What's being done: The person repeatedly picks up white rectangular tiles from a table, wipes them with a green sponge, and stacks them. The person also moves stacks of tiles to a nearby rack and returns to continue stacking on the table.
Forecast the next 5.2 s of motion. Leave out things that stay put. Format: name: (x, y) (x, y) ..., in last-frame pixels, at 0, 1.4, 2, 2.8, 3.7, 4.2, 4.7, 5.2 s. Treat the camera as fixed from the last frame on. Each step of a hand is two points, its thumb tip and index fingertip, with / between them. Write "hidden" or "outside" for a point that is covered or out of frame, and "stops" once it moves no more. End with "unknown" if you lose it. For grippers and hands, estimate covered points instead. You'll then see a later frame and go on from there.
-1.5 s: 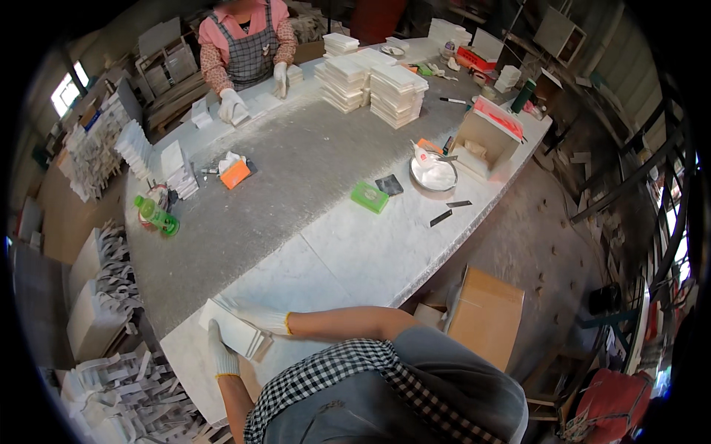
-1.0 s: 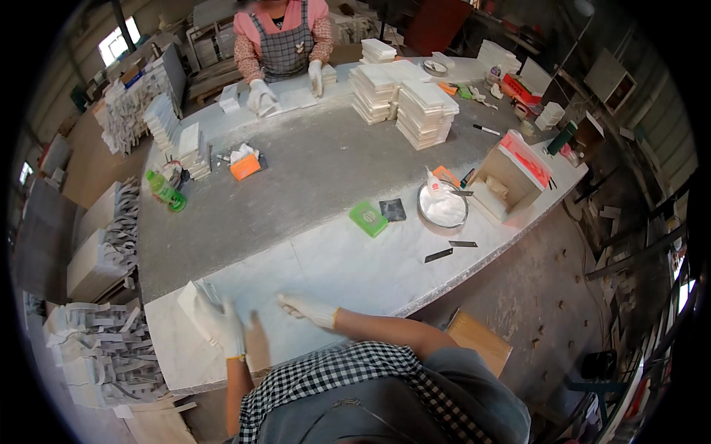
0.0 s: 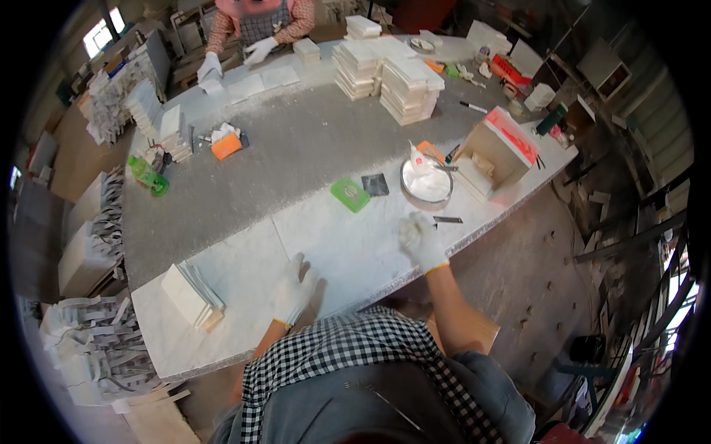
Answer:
left hand: (312, 272)/(300, 257) (389, 226)/(382, 220) (412, 89)/(400, 100) (407, 70)/(399, 84) (407, 71)/(403, 80) (409, 73)/(407, 81) (404, 74)/(403, 84) (386, 87)/(392, 90)
right hand: (417, 220)/(413, 221) (452, 215)/(452, 218) (435, 121)/(434, 117) (439, 75)/(443, 77) (441, 84)/(437, 92) (435, 94)/(434, 102) (438, 90)/(431, 93) (440, 88)/(430, 92)

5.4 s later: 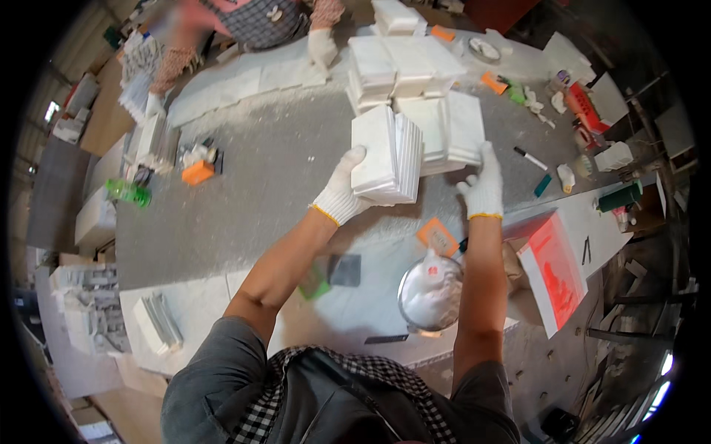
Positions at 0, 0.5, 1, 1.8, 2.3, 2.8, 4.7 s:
thick stack of white tiles: (384, 155) (281, 256) (253, 315) stops
thin stack of white tiles: (464, 128) (464, 128) (464, 128) (464, 128) (458, 122) (460, 128) (282, 315)
left hand: (359, 148)/(385, 148) (255, 260)/(287, 243) (253, 324)/(261, 304) (233, 270)/(220, 254) (371, 260)/(358, 235) (369, 268)/(363, 260) (242, 324)/(252, 315)
right hand: (487, 143)/(478, 150) (315, 248)/(313, 229) (265, 308)/(265, 304) (350, 235)/(345, 226) (469, 126)/(468, 140) (471, 133)/(465, 132) (269, 347)/(276, 330)

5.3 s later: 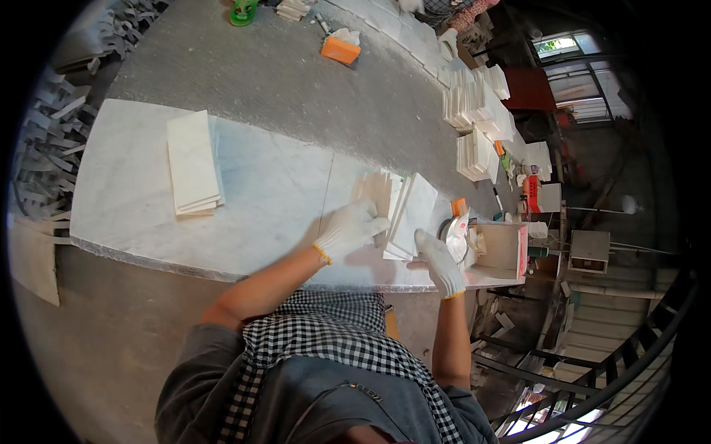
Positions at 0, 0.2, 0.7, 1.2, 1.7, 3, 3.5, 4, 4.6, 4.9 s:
thin stack of white tiles: (410, 216) (408, 218) (405, 215) (395, 212) (403, 218) stops
single white marble tile: (414, 214) (413, 216) (409, 213) (402, 197) (436, 245) (388, 273) (391, 271) (393, 267) (396, 268) (387, 274)
left hand: (384, 224)/(375, 223) (376, 225)/(371, 219) (378, 241)/(386, 218) (372, 239)/(367, 217) (408, 273)/(396, 252) (394, 290)/(386, 285) (402, 289)/(392, 287) (398, 281)/(391, 269) (404, 287)/(395, 280) (394, 285)/(388, 278)
right hand: (421, 232)/(413, 238) (431, 224)/(413, 232) (424, 208)/(417, 214) (424, 194)/(419, 199) (453, 248)/(449, 246) (410, 238)/(411, 223) (410, 232)/(410, 219) (414, 240)/(434, 223) (420, 228)/(440, 211) (400, 253)/(420, 229)

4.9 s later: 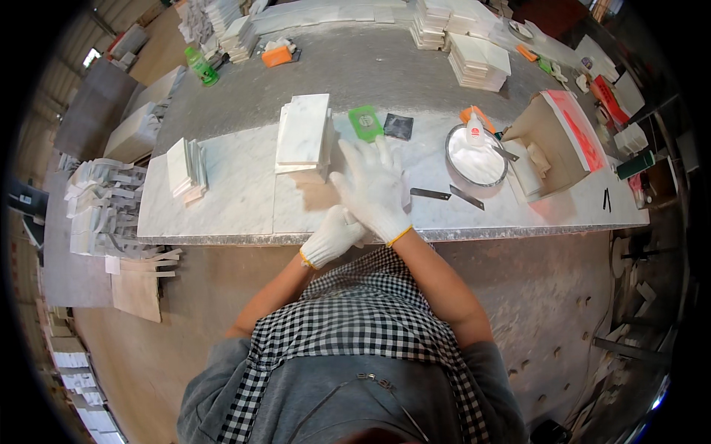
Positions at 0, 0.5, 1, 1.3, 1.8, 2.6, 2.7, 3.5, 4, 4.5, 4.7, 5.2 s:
single white marble tile: (355, 211) (369, 201) (366, 197) (360, 188) (366, 184) (383, 211) (381, 213) stops
left hand: (370, 223)/(370, 220) (361, 218)/(370, 199) (354, 215)/(366, 191) (346, 207)/(356, 188) (352, 206)/(364, 188) (370, 211)/(376, 212) (371, 209)/(373, 217) (374, 212)/(379, 223) (368, 200)/(365, 223) (366, 191)/(362, 217) stops
right hand: (343, 175)/(351, 139) (418, 139)/(420, 131) (397, 150)/(388, 146) (404, 162)/(395, 160) (390, 174)/(381, 162) (406, 180)/(383, 179) (402, 186)/(378, 185) (399, 199)/(378, 205) (401, 209)/(387, 199) (400, 199)/(378, 204) stops

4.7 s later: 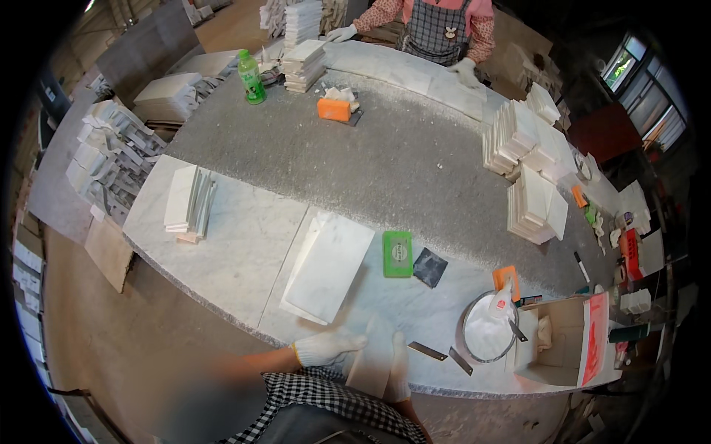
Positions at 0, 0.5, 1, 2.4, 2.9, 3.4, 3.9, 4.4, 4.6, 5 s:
single white marble tile: (372, 356) (372, 356) (375, 358) (386, 367) (417, 352) (395, 346) (359, 356) (364, 346) (368, 349) (360, 356)
left hand: (367, 334)/(351, 356) (367, 335)/(356, 352) (363, 349)/(369, 351) (389, 331)/(394, 330) (365, 403)/(383, 367) (379, 375)/(383, 359) (362, 365)/(360, 356) (369, 370)/(372, 351) (369, 367)/(368, 359) (372, 370)/(360, 364)
right hand: (397, 338)/(373, 335) (395, 338)/(372, 335) (395, 339)/(371, 337) (425, 342)/(401, 327) (457, 336)/(434, 319) (427, 342)/(410, 319) (350, 369)/(361, 334) (375, 346)/(377, 317) (392, 325)/(400, 297) (365, 330)/(374, 297)

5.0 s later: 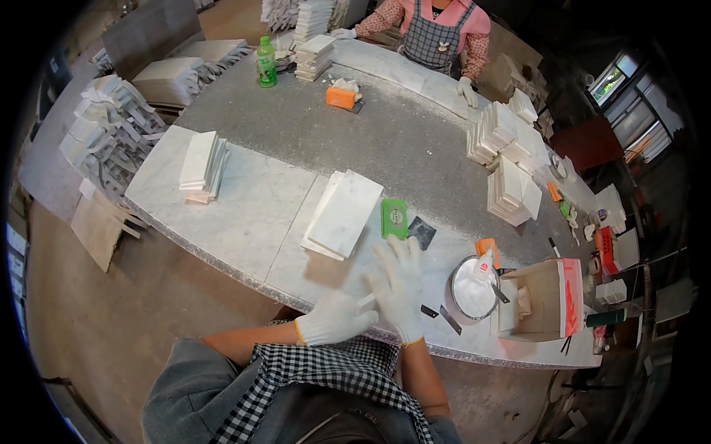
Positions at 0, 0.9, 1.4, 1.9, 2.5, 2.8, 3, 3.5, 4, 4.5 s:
single white marble tile: (366, 301) (373, 299) (359, 299) (364, 314) (368, 301) (366, 316) (374, 304) (358, 315) (376, 296) (381, 299)
left hand: (376, 315)/(362, 314) (370, 317)/(354, 314) (362, 311)/(351, 305) (372, 325)/(365, 317) (365, 314)/(358, 306) (373, 324)/(367, 314) (368, 323)/(364, 309) (369, 324)/(368, 307) (367, 319)/(353, 313) (371, 322)/(371, 299)
right hand: (372, 274)/(379, 244) (393, 264)/(411, 238) (372, 268)/(383, 240) (362, 272)/(375, 241) (401, 261)/(416, 238) (378, 271)/(390, 242) (406, 252)/(420, 231) (364, 274)/(379, 243) (408, 251)/(426, 228) (405, 251)/(424, 226)

